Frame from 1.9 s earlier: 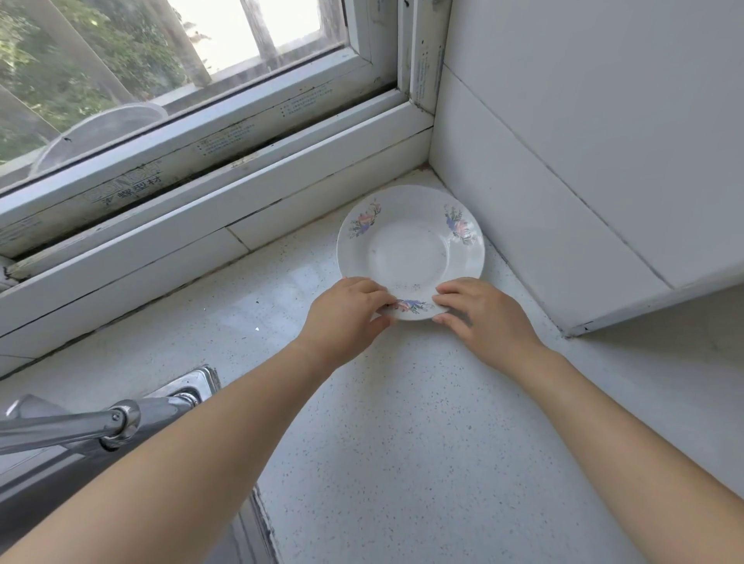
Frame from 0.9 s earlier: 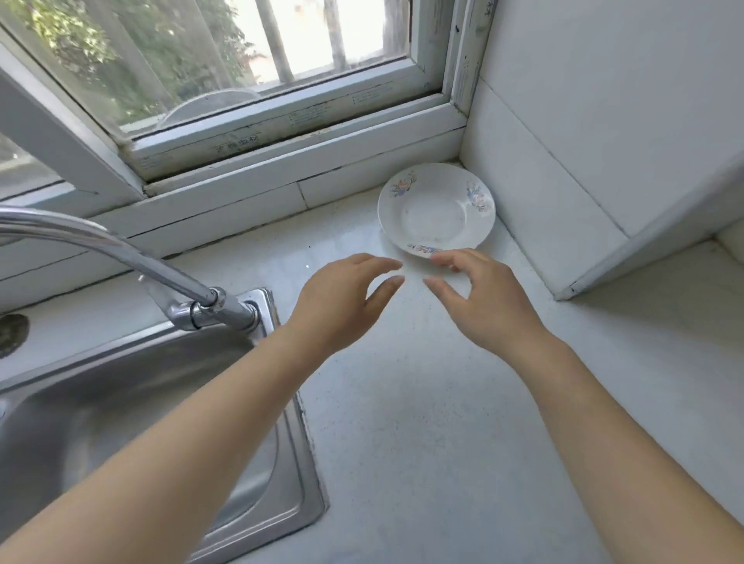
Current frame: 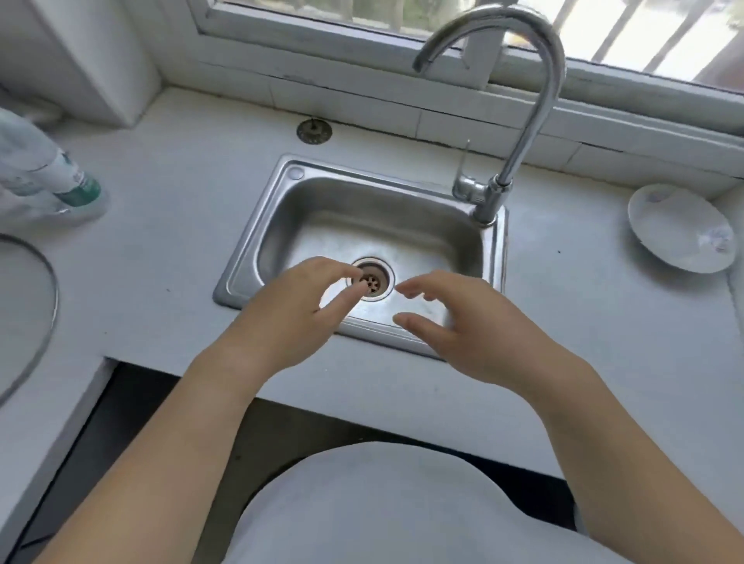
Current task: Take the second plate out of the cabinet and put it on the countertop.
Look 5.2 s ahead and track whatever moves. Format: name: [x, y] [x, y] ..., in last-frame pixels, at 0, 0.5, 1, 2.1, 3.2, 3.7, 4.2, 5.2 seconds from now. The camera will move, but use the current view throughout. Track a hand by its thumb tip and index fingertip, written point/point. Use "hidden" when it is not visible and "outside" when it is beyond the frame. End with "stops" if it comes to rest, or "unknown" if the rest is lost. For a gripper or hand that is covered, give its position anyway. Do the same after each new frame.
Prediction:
left hand: [362, 284]/[370, 272] [15, 370]/[56, 343] outside unknown
right hand: [395, 315]/[391, 286] [90, 381]/[99, 344] outside outside unknown

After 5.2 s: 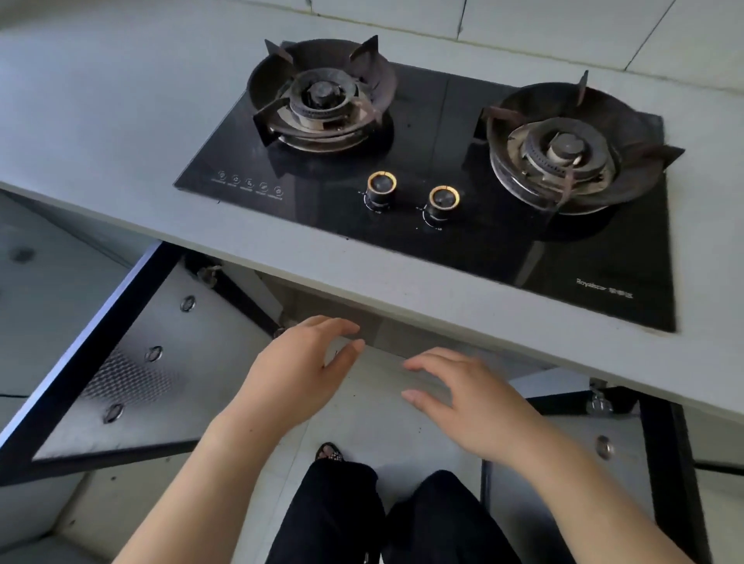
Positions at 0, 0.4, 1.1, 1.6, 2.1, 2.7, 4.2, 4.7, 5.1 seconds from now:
round white plate with orange fruit motif: [421, 290] [421, 290] [421, 290] [421, 290] [421, 291] [418, 308] [412, 318] [404, 325] [366, 334]
left hand: [360, 338]/[363, 323] [373, 336]/[374, 325] [384, 335]/[384, 319] [385, 331]/[384, 313] [384, 332]/[385, 312] [384, 323]/[379, 303] [385, 321]/[374, 298] [375, 331]/[366, 307] [336, 348]/[336, 333]
right hand: [399, 387]/[394, 358] [387, 365]/[387, 346] [411, 334]/[413, 324] [417, 307]/[422, 295] [415, 307]/[418, 302] [414, 327]/[417, 320] [441, 322]/[446, 308] [429, 325]/[436, 317] [393, 328]/[398, 308]

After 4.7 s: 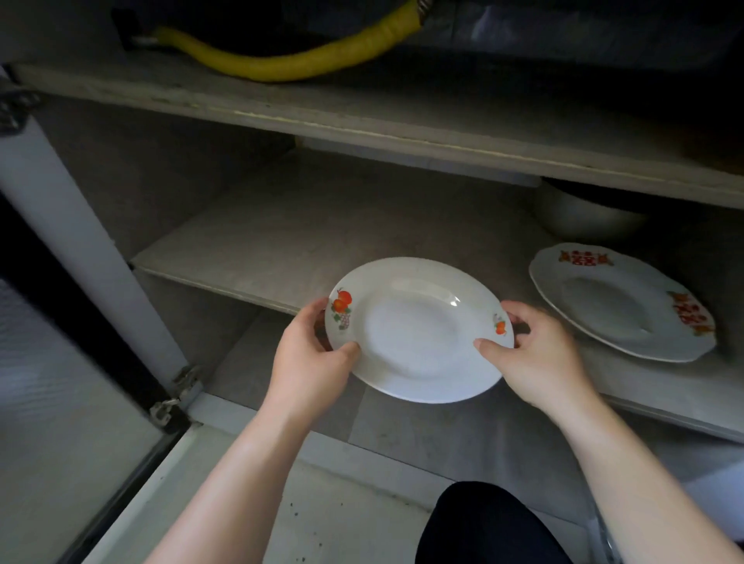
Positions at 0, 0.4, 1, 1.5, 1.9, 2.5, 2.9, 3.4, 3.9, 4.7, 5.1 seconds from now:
round white plate with orange fruit motif: [418, 329] [327, 341] [97, 404] hidden hidden hidden hidden hidden hidden hidden hidden
left hand: [350, 348]/[332, 297] [247, 384]/[250, 335] outside unknown
right hand: [473, 341]/[489, 312] [393, 339]/[404, 293] [215, 380]/[225, 320] outside unknown

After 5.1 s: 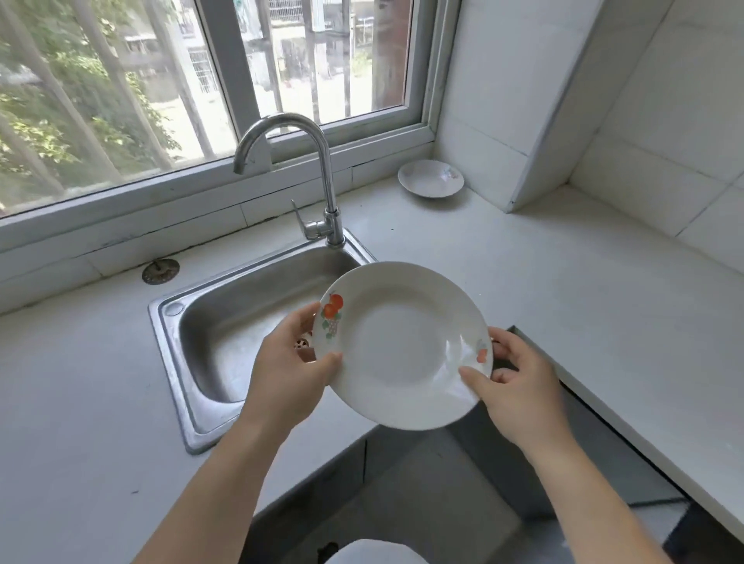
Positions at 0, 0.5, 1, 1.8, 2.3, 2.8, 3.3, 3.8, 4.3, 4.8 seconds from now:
round white plate with orange fruit motif: [402, 345] [434, 291] [472, 218] [460, 182] [444, 180] [435, 187] [432, 186] [430, 185] stops
left hand: [344, 356]/[340, 305] [386, 288]/[380, 240] [441, 213]/[437, 177] [437, 182]/[439, 153] [425, 178]/[412, 166] [416, 185]/[400, 174] [412, 183]/[396, 172] [409, 185]/[400, 175] [409, 181]/[399, 176] [426, 172]/[417, 174]
right hand: [463, 371]/[478, 332] [486, 312]/[504, 279] [516, 228]/[525, 206] [492, 182]/[494, 166] [471, 180]/[472, 168] [461, 183]/[460, 173] [458, 181]/[460, 171] [455, 182]/[458, 171] [456, 181]/[460, 172] [462, 179]/[462, 176]

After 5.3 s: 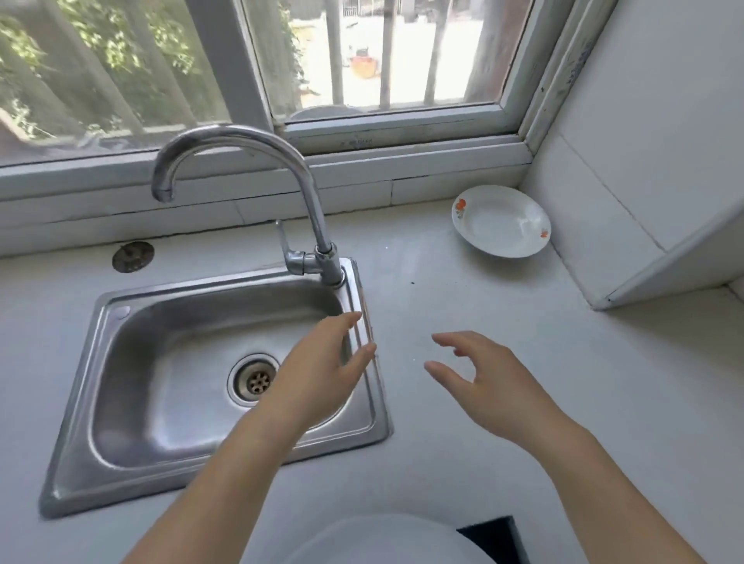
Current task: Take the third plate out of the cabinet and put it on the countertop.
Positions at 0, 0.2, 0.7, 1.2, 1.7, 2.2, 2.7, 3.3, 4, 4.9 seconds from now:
left hand: [372, 340]/[360, 305] [287, 384]/[281, 348] outside outside outside unknown
right hand: [426, 360]/[429, 331] [344, 396]/[349, 360] outside/[43, 520] outside outside unknown

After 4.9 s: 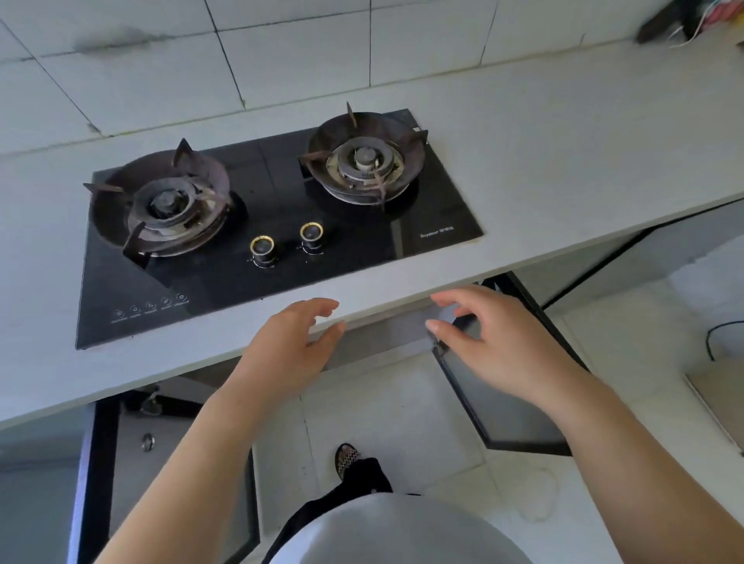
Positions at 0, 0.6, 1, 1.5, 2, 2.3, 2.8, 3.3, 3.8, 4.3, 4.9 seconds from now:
scalloped white plate with red pattern: [398, 288] [398, 288] [398, 288] [398, 288] [398, 288] [398, 288] [398, 288] [398, 288] [395, 287] [395, 302] [394, 309]
left hand: [340, 321]/[339, 299] [375, 320]/[365, 302] [396, 341]/[381, 327] [366, 353]/[355, 340] [361, 346]/[356, 333] [360, 338]/[352, 327] [353, 328]/[350, 321] [353, 330]/[348, 323] [353, 329]/[348, 322] [353, 328]/[347, 321] [359, 322]/[351, 314]
right hand: [427, 320]/[425, 291] [434, 310]/[423, 289] [437, 329]/[424, 314] [390, 348]/[383, 335] [384, 348]/[381, 338] [378, 338]/[375, 330] [377, 324]/[376, 315] [391, 302]/[393, 292] [392, 298]/[391, 294] [394, 318]/[393, 309] [393, 325]/[389, 321]

